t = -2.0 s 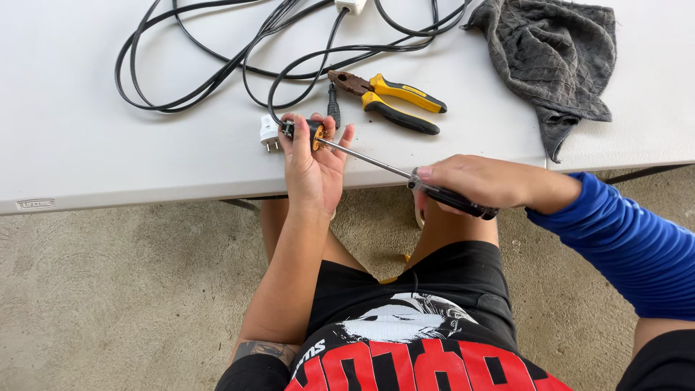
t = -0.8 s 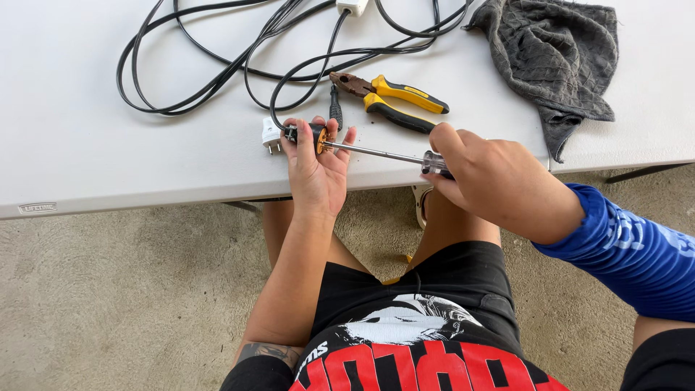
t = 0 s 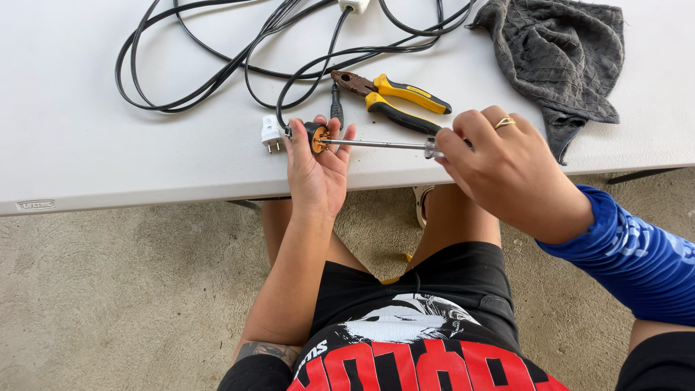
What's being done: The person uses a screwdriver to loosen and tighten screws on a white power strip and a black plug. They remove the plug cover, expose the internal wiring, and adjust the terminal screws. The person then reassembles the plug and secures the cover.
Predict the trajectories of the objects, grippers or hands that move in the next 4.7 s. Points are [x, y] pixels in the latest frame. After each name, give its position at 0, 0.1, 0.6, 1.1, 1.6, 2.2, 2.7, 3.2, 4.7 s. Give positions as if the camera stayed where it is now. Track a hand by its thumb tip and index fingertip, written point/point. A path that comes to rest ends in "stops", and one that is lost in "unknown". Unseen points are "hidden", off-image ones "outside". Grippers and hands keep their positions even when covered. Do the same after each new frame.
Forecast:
long screwdriver with clear handle: [427, 147] [436, 141] [460, 91] [470, 94] stops
black plug cover on cord: [309, 134] [309, 135] [317, 139] [322, 140] [321, 139] [320, 141] [319, 140] [317, 139] [328, 127]
orange plug insert with prongs: [320, 139] [319, 140] [328, 143] [331, 146] [329, 144] [329, 146] [329, 145] [327, 143] [341, 129]
small metal cord clamp: [288, 131] [289, 131] [297, 131] [303, 131] [300, 130] [299, 132] [298, 131] [298, 130] [308, 124]
left hand: [294, 123]/[301, 123] [290, 124]/[302, 124] [306, 134]/[306, 125] [309, 136]/[309, 122] [306, 137]/[306, 122] [304, 135]/[305, 120] [303, 135]/[304, 120] [302, 134]/[303, 121] [311, 127]/[314, 114]
right hand: [439, 159]/[447, 142] [448, 152]/[456, 137] [441, 117]/[448, 108] [341, 138]/[347, 147] [340, 133]/[344, 143] [338, 137]/[350, 142] [341, 137]/[349, 142] [338, 135]/[343, 147] [443, 131]/[447, 126]

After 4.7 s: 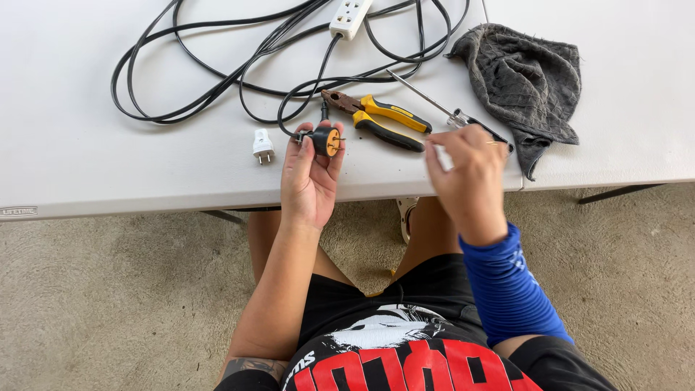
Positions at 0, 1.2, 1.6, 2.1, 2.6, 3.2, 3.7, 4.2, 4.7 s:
black plug cover on cord: [321, 140] [330, 143] [319, 142] [352, 150] [360, 162] [359, 164] [370, 154] [369, 156] [350, 168]
orange plug insert with prongs: [333, 142] [343, 145] [331, 144] [366, 154] [373, 162] [370, 165] [384, 154] [386, 153] [362, 166]
small metal cord clamp: [302, 137] [309, 142] [319, 143] [331, 144] [333, 155] [335, 169] [323, 151] [309, 131] [309, 131]
small screw: hidden [366, 149] [408, 144] [460, 139] stops
left hand: [305, 140]/[308, 128] [316, 141]/[319, 132] [303, 138]/[314, 132] [335, 154]/[334, 140] [350, 175]/[349, 151] [345, 177]/[338, 163] [330, 170]/[329, 154] [350, 179]/[346, 148] [365, 189]/[352, 147]
right hand: [428, 146]/[432, 142] [374, 151]/[375, 147] [459, 138]/[465, 128] [348, 170]/[354, 127] [358, 179]/[359, 136] [357, 183]/[358, 146] [370, 163]/[374, 131] [372, 154]/[368, 132] [372, 167]/[363, 144]

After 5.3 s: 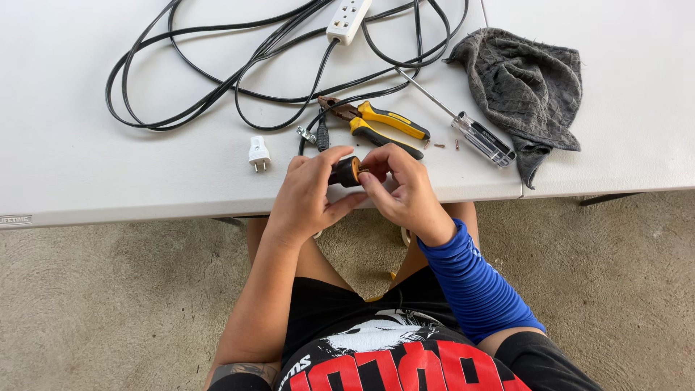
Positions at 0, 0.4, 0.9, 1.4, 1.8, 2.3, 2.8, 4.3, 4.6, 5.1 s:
black plug cover on cord: [343, 172] [343, 174] [343, 173] [338, 176] [338, 173] [341, 171] [339, 170] [321, 175] stops
orange plug insert with prongs: [356, 171] [356, 171] [355, 171] [351, 172] [351, 168] [370, 159] [401, 149] [394, 166] stops
left hand: [365, 199]/[349, 152] [362, 189]/[350, 155] [361, 188]/[349, 156] [359, 193]/[345, 161] [359, 187]/[344, 157] [357, 178]/[344, 157] [350, 173]/[338, 157] [355, 174]/[355, 170] stops
right hand: [363, 175]/[367, 162] [365, 170]/[365, 164] [365, 173]/[365, 166] [360, 175]/[365, 163] [360, 174]/[360, 165] [378, 157]/[381, 155] [412, 144]/[412, 140] [406, 168]/[409, 164] stops

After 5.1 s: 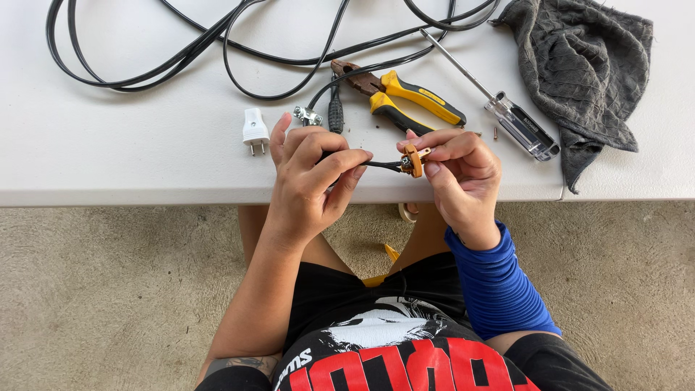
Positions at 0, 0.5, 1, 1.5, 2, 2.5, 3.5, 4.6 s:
long screwdriver with clear handle: [492, 100] [492, 100] [492, 100] [492, 100] [492, 100] [492, 100] [492, 100] [456, 209]
black plug cover on cord: [325, 160] [326, 160] hidden hidden hidden hidden [274, 144] [274, 144]
orange plug insert with prongs: [413, 160] [411, 151] [398, 162] [386, 175] [385, 178] [384, 173] [375, 188] [296, 188]
left hand: [367, 164]/[368, 161] [366, 164]/[364, 161] [373, 175]/[368, 166] [378, 179]/[369, 176] [379, 183]/[366, 185] [381, 186]/[363, 177] [365, 202]/[369, 166] [276, 179]/[310, 163]
right hand: [430, 160]/[435, 160] [428, 154]/[429, 150] [416, 162]/[418, 160] [405, 179]/[409, 180] [404, 181]/[407, 183] [403, 175]/[406, 170] [369, 199]/[386, 177] [504, 233]/[506, 206]

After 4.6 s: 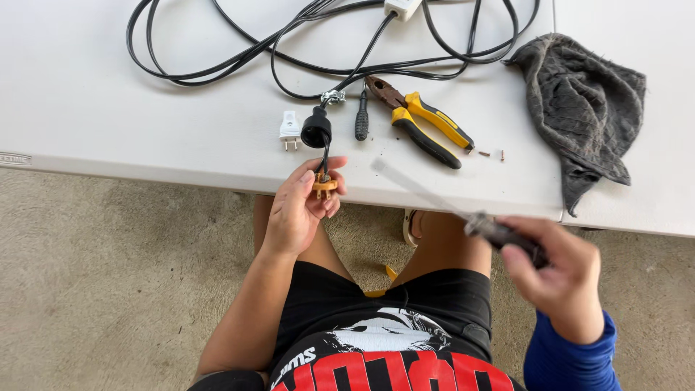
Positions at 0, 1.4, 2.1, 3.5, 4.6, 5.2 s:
long screwdriver with clear handle: [467, 219] [415, 240] [416, 230] [419, 232] [423, 240] [426, 230]
orange plug insert with prongs: [325, 186] [318, 202] [313, 198] [318, 199] [322, 201] [324, 202]
left hand: [308, 175]/[339, 165] [306, 188]/[333, 193] [303, 185]/[328, 193] [308, 185]/[331, 190] [311, 188]/[336, 192] [314, 187]/[337, 193]
right hand: [511, 243]/[513, 218] [451, 254]/[440, 239] [447, 258]/[439, 221] [450, 252]/[425, 228] [451, 242]/[453, 265] [441, 262]/[447, 219]

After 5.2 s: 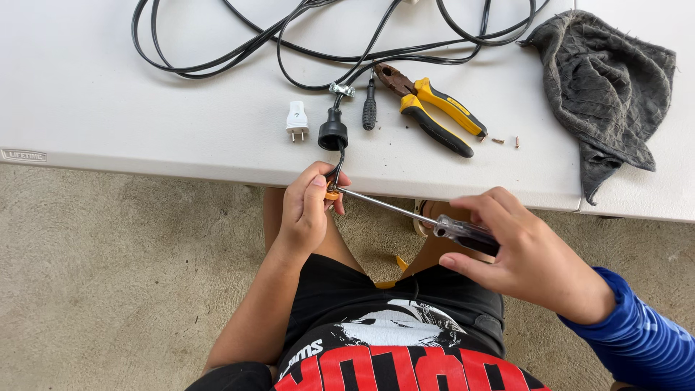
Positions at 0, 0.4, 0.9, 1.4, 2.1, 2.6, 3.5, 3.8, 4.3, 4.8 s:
long screwdriver with clear handle: [435, 223] [436, 222] [437, 219] [434, 222] [433, 223] [432, 225] [430, 238] [429, 232] [435, 231] [439, 226]
right hand: [451, 256]/[458, 211] [445, 252]/[461, 213] [451, 243]/[460, 211] [441, 252]/[450, 205] [443, 248]/[448, 221] [442, 251]/[449, 224] [443, 249]/[445, 237] [450, 262]/[450, 229] [447, 258]/[458, 229] [452, 250]/[458, 219]

